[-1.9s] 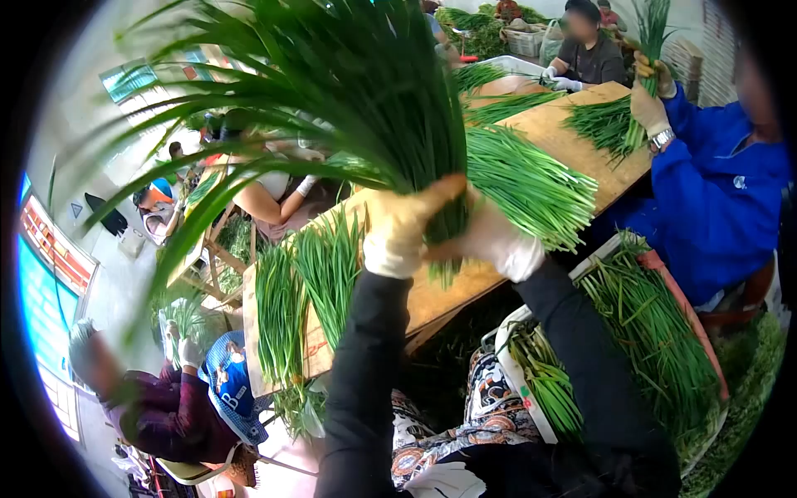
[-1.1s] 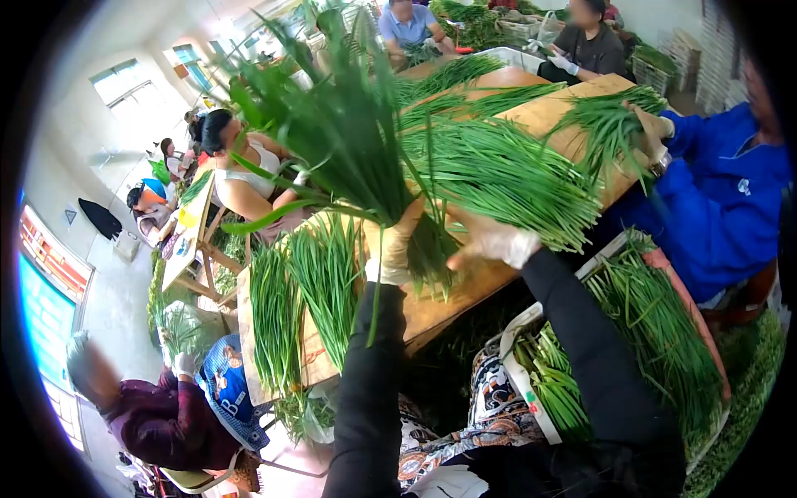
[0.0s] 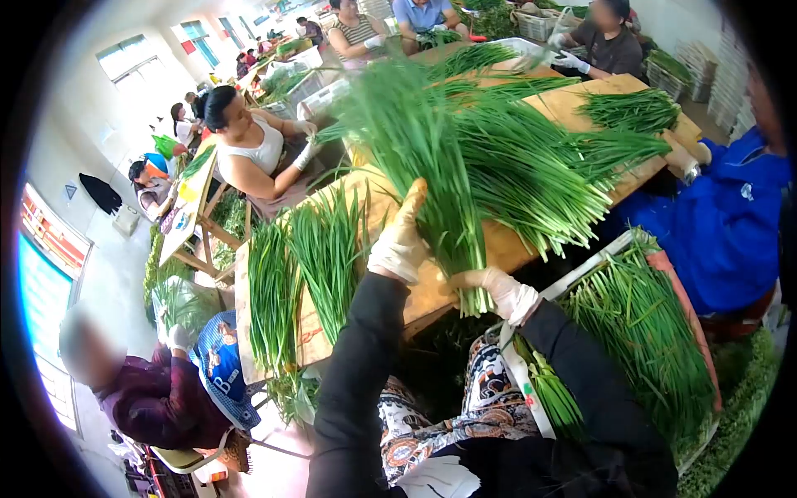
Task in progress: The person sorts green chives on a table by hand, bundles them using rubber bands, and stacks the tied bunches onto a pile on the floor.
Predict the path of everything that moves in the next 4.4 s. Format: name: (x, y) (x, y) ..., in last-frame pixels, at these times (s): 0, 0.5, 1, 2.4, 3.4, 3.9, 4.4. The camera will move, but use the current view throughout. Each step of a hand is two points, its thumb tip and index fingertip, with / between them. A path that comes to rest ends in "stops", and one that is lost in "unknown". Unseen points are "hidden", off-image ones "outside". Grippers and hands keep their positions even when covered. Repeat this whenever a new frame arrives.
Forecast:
bunch of green chives: (430, 181) (458, 238) (455, 245) (345, 292) (348, 286) (313, 297) (331, 290)
left hand: (417, 187)/(423, 177) (456, 319)/(445, 301) (467, 295)/(470, 301) (339, 303)/(360, 243) (352, 300)/(356, 249) (306, 310)/(307, 263) (334, 305)/(340, 260)
right hand: (449, 284)/(445, 269) (474, 313)/(462, 307) (473, 318)/(466, 314) (441, 338)/(460, 339) (451, 333)/(460, 328) (483, 389)/(469, 375) (444, 401)/(444, 398)

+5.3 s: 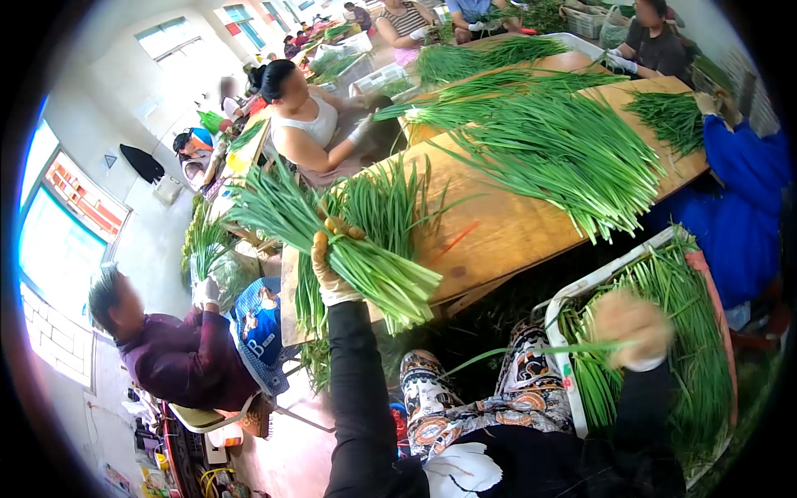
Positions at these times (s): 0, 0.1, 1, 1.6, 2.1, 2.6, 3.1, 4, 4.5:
bunch of green chives: (330, 243) (334, 237) (347, 208) (354, 205) (359, 202) (355, 200) (327, 202) (497, 218) (494, 241)
left hand: (315, 244)/(325, 221) (313, 236)/(323, 207) (367, 197)/(373, 190) (372, 204)/(382, 192) (373, 189)/(376, 184) (370, 187)/(376, 179) (350, 192)/(353, 187) (495, 284)/(494, 273) (499, 314)/(521, 308)
right hand: (681, 331)/(680, 333) (532, 391)/(519, 371) (526, 408)/(523, 400) (480, 285)/(477, 294) (471, 308)/(508, 287) (483, 254)/(487, 275) (508, 342)/(495, 314) (527, 289)/(506, 294) (527, 316)/(512, 320)

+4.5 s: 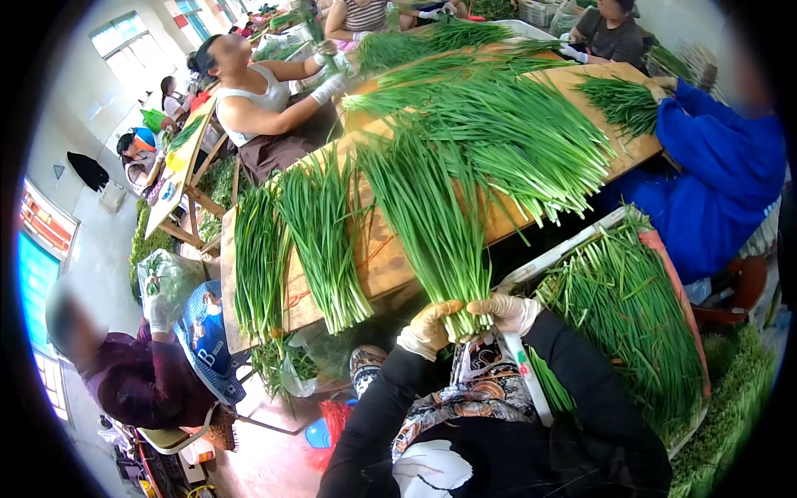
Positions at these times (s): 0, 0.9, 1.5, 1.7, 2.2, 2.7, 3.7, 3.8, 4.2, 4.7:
left hand: (444, 307)/(468, 299) (456, 307)/(479, 290) (483, 319)/(481, 303) (491, 312)/(480, 299) (473, 325)/(482, 307) (487, 322)/(484, 302) (496, 321)/(482, 307) (495, 318)/(475, 305) (443, 299)/(476, 301) (458, 299)/(478, 295)
right hand: (474, 308)/(459, 312) (460, 324)/(477, 332) (478, 270)/(481, 270) (453, 293)/(442, 261) (456, 304)/(453, 276) (461, 297)/(462, 274) (452, 312)/(482, 301) (455, 306)/(481, 300) (474, 295)/(482, 304) (465, 404)/(471, 386)

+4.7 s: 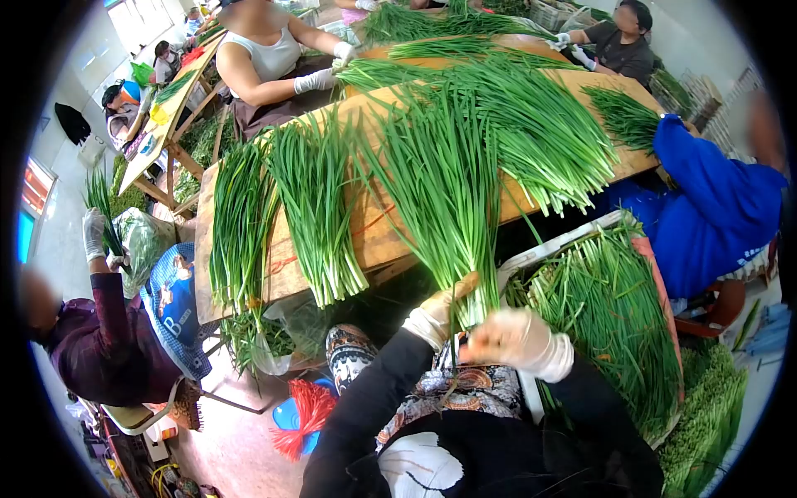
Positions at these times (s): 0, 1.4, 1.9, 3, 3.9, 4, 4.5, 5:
bunch of green chives: (448, 212) (452, 213) (449, 210) (432, 205) (467, 201) (485, 209) (492, 251) (482, 273)
left hand: (466, 279)/(483, 277) (460, 297)/(479, 290) (483, 300)/(492, 291) (465, 289)/(482, 269) (491, 303)/(503, 268) (508, 324)/(515, 299) (469, 368)/(476, 347) (455, 385)/(462, 366)
right hand: (472, 392)/(477, 372) (464, 403)/(466, 392) (487, 294)/(506, 278) (488, 288)/(483, 297) (526, 303)/(484, 257) (533, 270)/(488, 254) (560, 266)/(540, 265) (723, 240)/(730, 213)

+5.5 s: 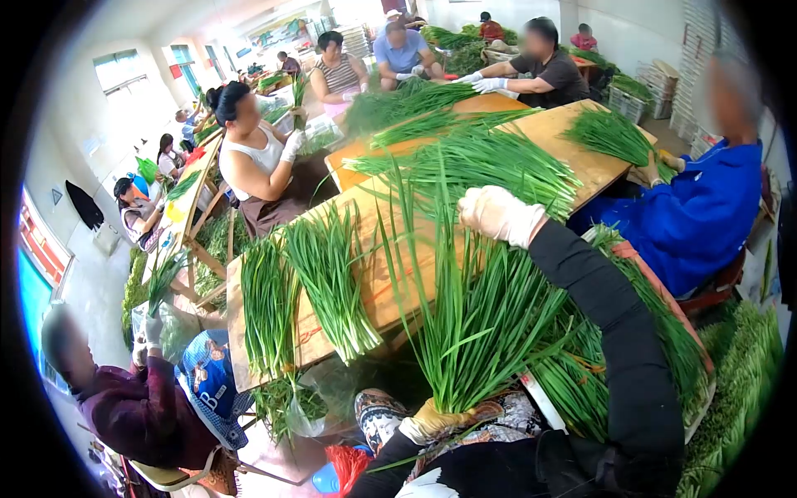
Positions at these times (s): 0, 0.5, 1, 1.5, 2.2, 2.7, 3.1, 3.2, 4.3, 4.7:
bunch of green chives: (467, 317) (442, 302) (467, 302) (454, 158) (337, 261) (354, 272) (350, 267) stops
few loose chive stalks: hidden hidden hidden hidden hidden hidden hidden hidden (425, 296) (468, 121)
left hand: (470, 416)/(471, 403) (452, 387)/(465, 376) (492, 381)/(512, 371) (478, 273)/(393, 205) (354, 260)/(319, 264) (374, 303)/(336, 283) (396, 291)/(391, 269) (398, 296)/(392, 274) (395, 299)/(390, 264) (394, 292)/(384, 265)
right hand: (465, 221)/(466, 218) (585, 226)/(561, 241) (509, 314)/(440, 327) (434, 250)/(429, 226) (356, 269)/(346, 277) (366, 286)/(386, 280) (404, 293)/(397, 284) (410, 273)/(407, 270) (440, 317)/(443, 325) (516, 152)/(516, 159)

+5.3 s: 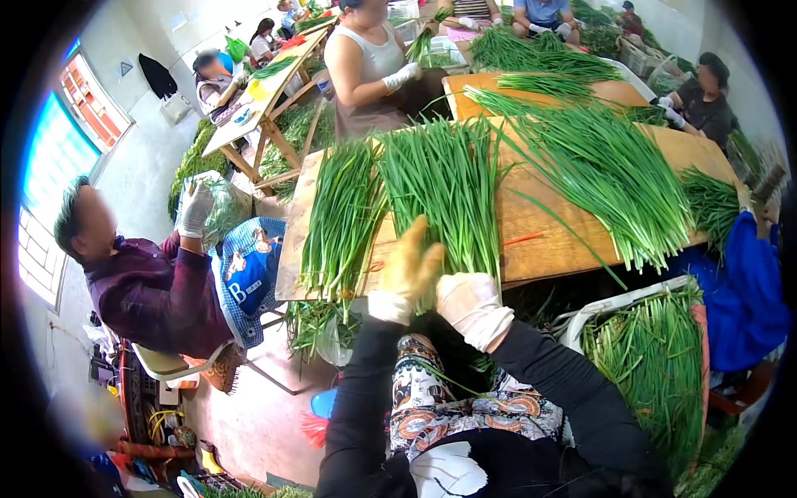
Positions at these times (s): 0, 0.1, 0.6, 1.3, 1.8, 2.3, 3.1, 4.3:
bunch of green chives: hidden hidden (621, 196) (610, 190) (618, 186) (589, 191) (617, 217) (646, 139)
left hand: (428, 244)/(414, 219) (462, 257)/(442, 217) (549, 262)/(546, 220) (617, 232)/(575, 198) (622, 242)/(586, 187) (570, 236)/(548, 178) (614, 322)/(596, 273) (631, 232)/(625, 175)
right hand: (442, 285)/(449, 292) (445, 301)/(455, 306) (659, 247)/(664, 247) (615, 265)/(614, 256) (637, 237)/(634, 222) (648, 223)/(643, 191) (605, 275)/(585, 267) (592, 215)/(605, 172)

